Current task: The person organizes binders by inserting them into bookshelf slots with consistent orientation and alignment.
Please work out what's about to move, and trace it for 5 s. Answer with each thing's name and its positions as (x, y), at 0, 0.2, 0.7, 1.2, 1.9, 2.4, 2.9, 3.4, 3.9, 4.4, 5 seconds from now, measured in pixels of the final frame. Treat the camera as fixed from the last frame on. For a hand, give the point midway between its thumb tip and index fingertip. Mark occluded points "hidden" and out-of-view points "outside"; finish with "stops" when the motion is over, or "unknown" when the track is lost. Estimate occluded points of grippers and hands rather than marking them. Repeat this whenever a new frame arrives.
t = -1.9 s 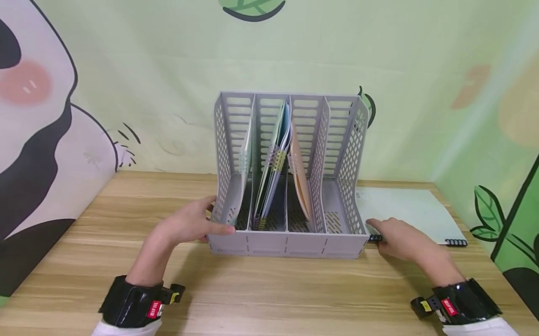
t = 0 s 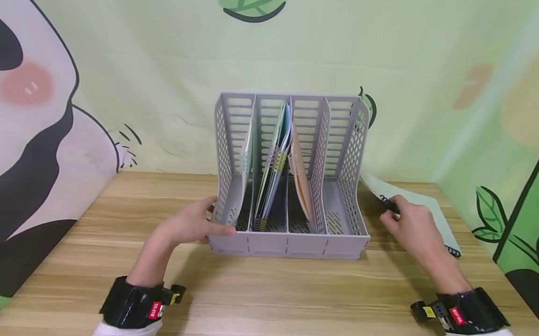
pale green binder with black rings: (413, 207) (410, 201) (399, 190) (398, 176) (404, 177) (405, 174) stops
right hand: (377, 204) (381, 200) (387, 192) (398, 185) (413, 179) (425, 176) (425, 176) (419, 178) (418, 181) (422, 181) (425, 181)

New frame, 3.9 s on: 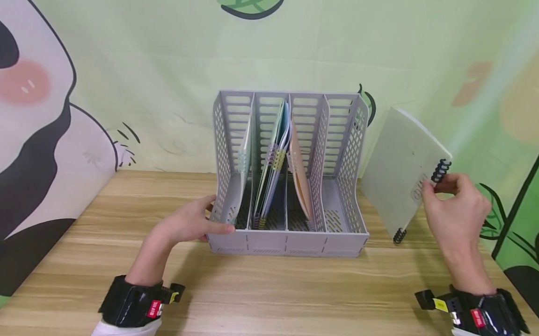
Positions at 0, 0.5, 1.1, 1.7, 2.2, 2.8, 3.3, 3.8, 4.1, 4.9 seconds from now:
pale green binder with black rings: (404, 172) (404, 172) (403, 170) (403, 166) (411, 158) (430, 150) (446, 148) (450, 137) (438, 134) (390, 126)
right hand: (417, 179) (421, 179) (424, 179) (423, 182) (434, 183) (459, 179) (483, 170) (500, 169) (480, 160) (415, 150)

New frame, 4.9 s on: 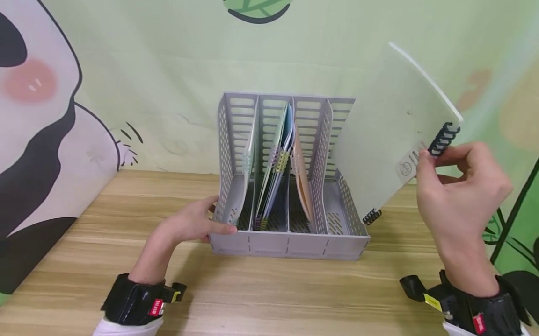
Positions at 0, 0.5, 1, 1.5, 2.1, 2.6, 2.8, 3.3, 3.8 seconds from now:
pale green binder with black rings: (392, 131) (376, 130) (353, 140) (351, 146) (344, 146) (342, 162) (341, 169) (341, 172) (336, 173)
right hand: (417, 154) (398, 149) (369, 154) (367, 150) (352, 154) (349, 165) (347, 168) (345, 174) (333, 180)

